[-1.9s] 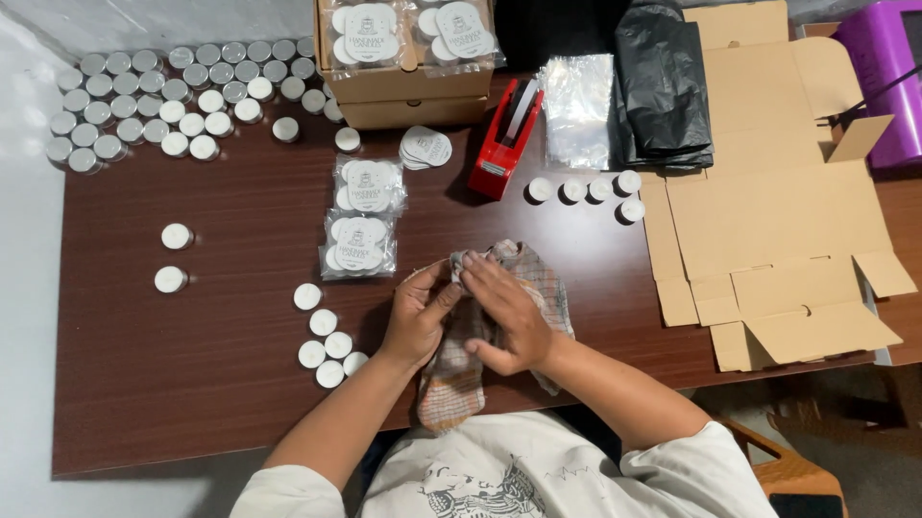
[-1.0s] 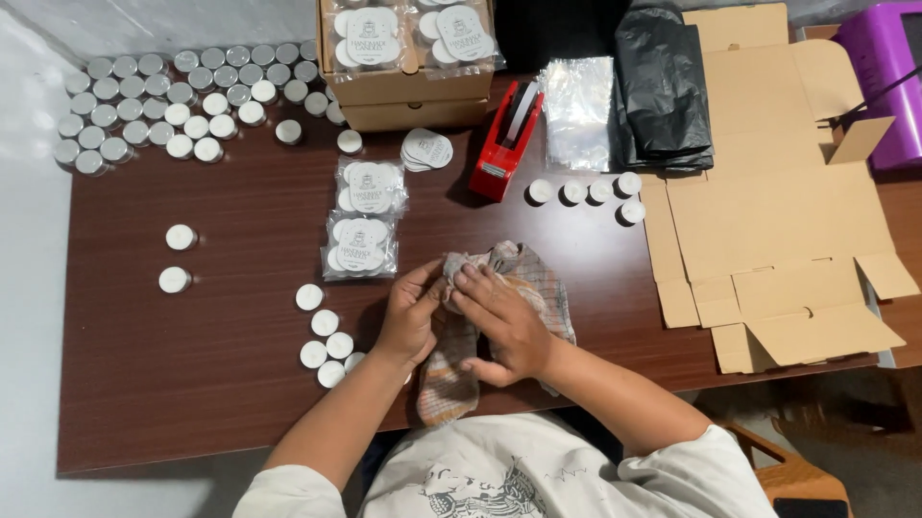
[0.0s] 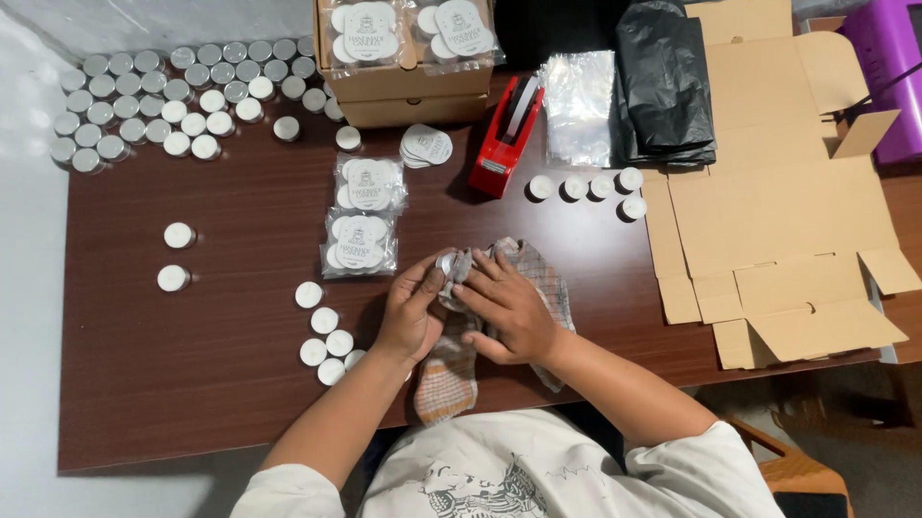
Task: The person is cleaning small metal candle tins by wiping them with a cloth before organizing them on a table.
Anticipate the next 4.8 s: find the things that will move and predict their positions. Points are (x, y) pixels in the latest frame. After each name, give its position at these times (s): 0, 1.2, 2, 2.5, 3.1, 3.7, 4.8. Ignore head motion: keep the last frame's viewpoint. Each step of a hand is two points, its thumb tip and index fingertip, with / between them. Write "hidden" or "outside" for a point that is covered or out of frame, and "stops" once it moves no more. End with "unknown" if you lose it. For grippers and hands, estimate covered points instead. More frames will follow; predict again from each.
left hand: (439, 266)/(450, 247) (461, 280)/(466, 278) (473, 287)/(473, 281) (488, 298)/(494, 288) (483, 292)/(486, 283) (473, 281)/(475, 265) (482, 304)/(476, 252)
right hand: (462, 338)/(449, 289) (463, 341)/(464, 268) (464, 362)/(476, 258) (470, 359)/(480, 252) (467, 361)/(469, 260) (465, 371)/(462, 272) (474, 334)/(476, 245)

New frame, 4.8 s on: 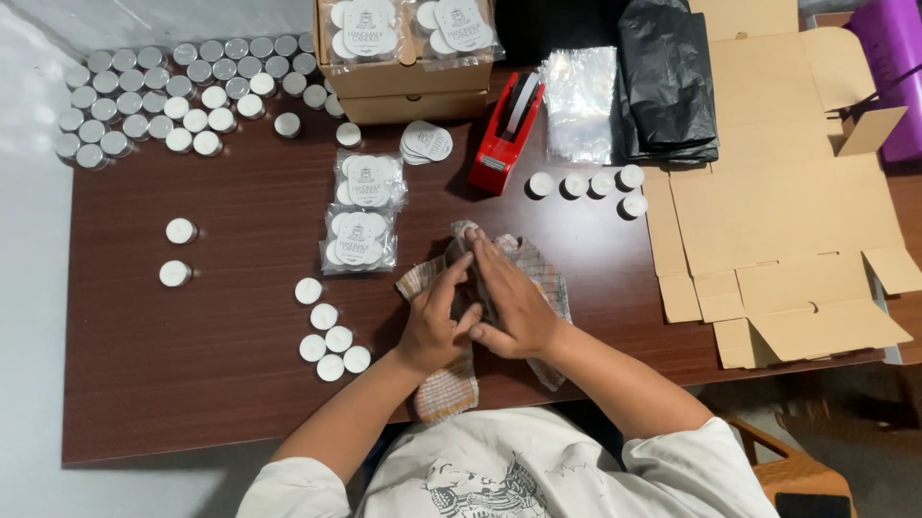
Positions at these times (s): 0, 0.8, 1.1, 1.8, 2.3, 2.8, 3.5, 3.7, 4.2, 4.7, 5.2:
small metal candle tin: hidden (458, 271) (466, 277) (484, 290) hidden hidden hidden (502, 302) (488, 289) (450, 271) (479, 283)
left hand: (479, 303)/(472, 251) (461, 273)/(467, 252) (471, 280)/(471, 262) (491, 294)/(491, 274) (476, 294)/(475, 281) (496, 316)/(495, 304) (501, 310)/(500, 296) (511, 307)/(511, 297) (488, 296)/(491, 276) (435, 272)/(453, 251) (479, 291)/(479, 262)
right hand: (471, 334)/(472, 244) (461, 363)/(461, 270) (463, 373)/(465, 270) (476, 337)/(488, 234) (468, 374)/(472, 272) (484, 356)/(498, 245) (486, 388)/(479, 288) (503, 328)/(509, 224) (497, 353)/(497, 259) (505, 294)/(498, 271) (491, 280)/(494, 261)

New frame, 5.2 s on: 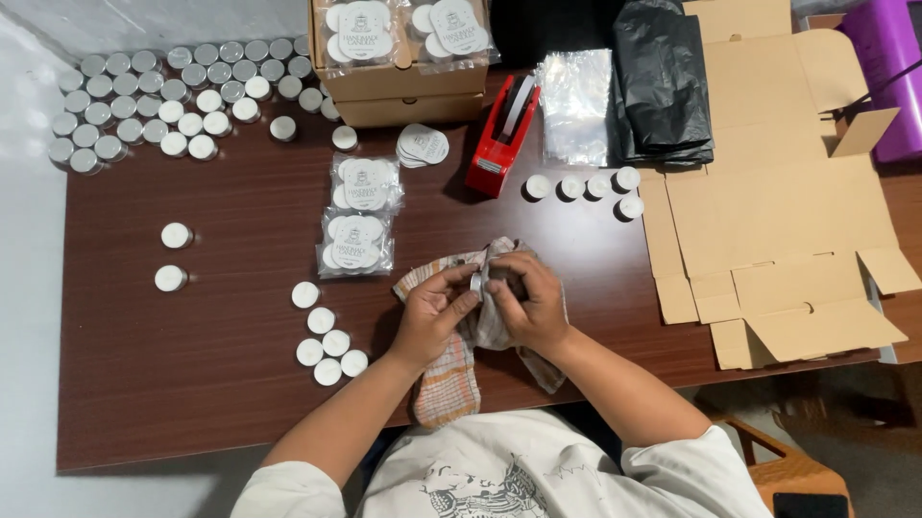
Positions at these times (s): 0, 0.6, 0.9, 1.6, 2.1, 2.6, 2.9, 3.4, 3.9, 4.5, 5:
small metal candle tin: (477, 283) (475, 285) (473, 285) (463, 278) (457, 274) (460, 273) (464, 278) (464, 279) (468, 279) (471, 285) (470, 288)
left hand: (477, 292)/(477, 262) (479, 295)/(479, 271) (481, 301)/(476, 265) (460, 284)/(463, 258) (458, 280)/(458, 257) (457, 279)/(456, 258) (466, 285)/(458, 265) (464, 286)/(456, 269) (467, 289)/(461, 265) (466, 287)/(471, 262) (462, 292)/(471, 264)
right hand: (489, 280)/(492, 262) (489, 296)/(469, 298) (492, 294)/(469, 298) (490, 285)/(465, 271) (489, 283)/(458, 269) (495, 277)/(471, 261) (487, 283)/(481, 270) (491, 280)/(481, 276) (489, 275)/(477, 271) (491, 276)/(481, 269) (488, 297)/(477, 298)

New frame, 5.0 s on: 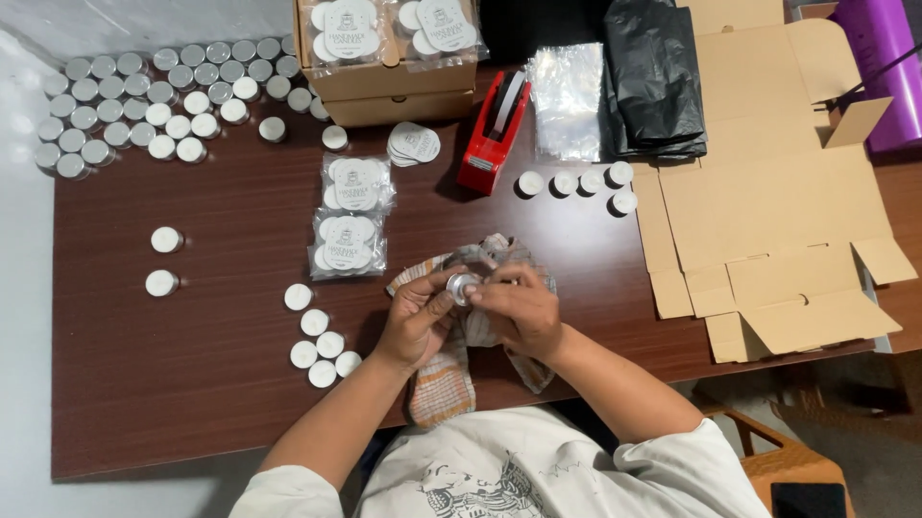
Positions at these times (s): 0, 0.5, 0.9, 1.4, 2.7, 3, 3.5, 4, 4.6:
left hand: (453, 292)/(461, 264) (476, 311)/(468, 258) (475, 312)/(468, 260) (467, 303)/(464, 269) (454, 289)/(458, 263) (456, 290)/(460, 267) (447, 284)/(446, 259) (462, 289)/(457, 259) (460, 292)/(458, 254)
right hand: (478, 297)/(467, 299) (483, 294)/(467, 301) (489, 292)/(464, 303) (482, 297)/(468, 304) (475, 294)/(461, 302) (484, 271)/(471, 278) (476, 290)/(461, 294) (468, 296)/(458, 301) (464, 321)/(444, 319)

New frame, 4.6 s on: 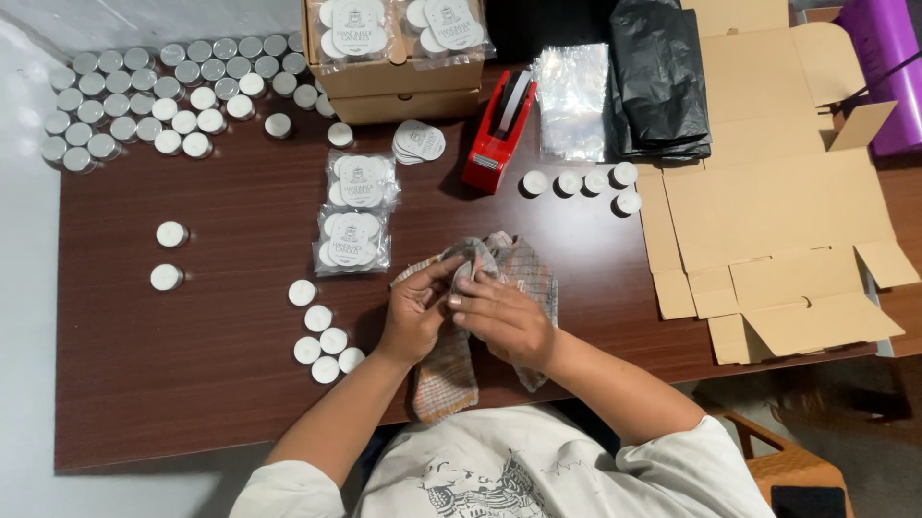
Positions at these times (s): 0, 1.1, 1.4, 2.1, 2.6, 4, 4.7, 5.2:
small metal candle tin: hidden (450, 269) (455, 274) (471, 280) (583, 221) (594, 202) stops
small metal candle tin: (301, 292) (301, 292) (301, 292) (301, 292) (301, 292) (294, 292) (479, 280) (467, 285)
left hand: (465, 291)/(462, 252) (450, 278)/(450, 248) (456, 278)/(453, 250) (471, 291)/(461, 256) (495, 311)/(484, 275) (309, 293)/(293, 273) (480, 287)/(476, 257) (476, 294)/(467, 265)
right hand: (468, 319)/(448, 316) (486, 280)/(466, 261) (478, 279)/(461, 262) (479, 306)/(481, 256) (574, 230)/(591, 209) (514, 262)/(507, 260) (488, 285)/(480, 286) (482, 305)/(464, 308)

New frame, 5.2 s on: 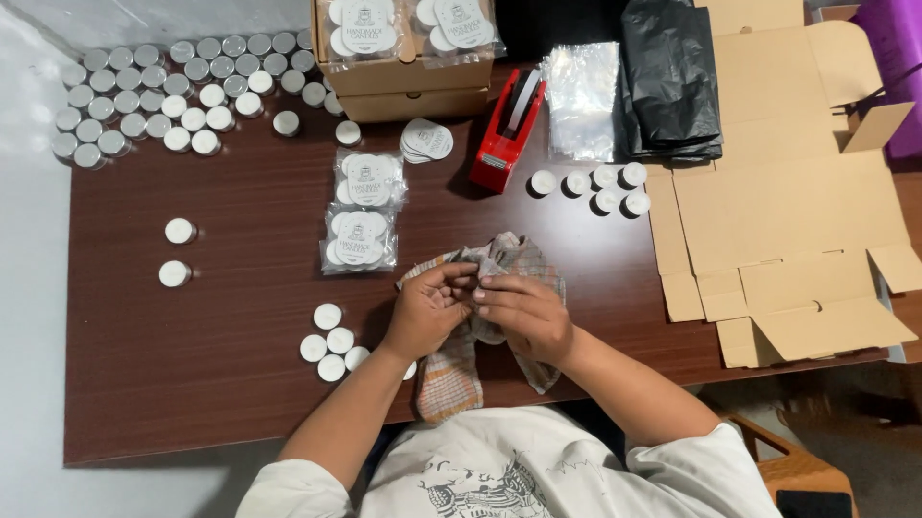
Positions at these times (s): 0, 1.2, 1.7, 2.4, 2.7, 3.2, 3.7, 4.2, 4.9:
small metal candle tin: (477, 286) (476, 280) (466, 274) (469, 273) (456, 265) (455, 263) (461, 269) (466, 273) (466, 282)
left hand: (485, 295)/(476, 265) (483, 298)/(471, 259) (476, 283)/(471, 253) (467, 279)/(469, 258) (455, 272)/(454, 251) (455, 271)/(453, 248) (467, 275)/(466, 250) (473, 274)/(478, 260) (460, 273)/(469, 256)
right hand: (492, 307)/(474, 309) (495, 288)/(478, 286) (476, 320)/(470, 275) (475, 325)/(481, 255) (477, 311)/(472, 269) (464, 317)/(463, 269) (456, 331)/(461, 268) (454, 323)/(462, 260) (462, 331)/(467, 269)

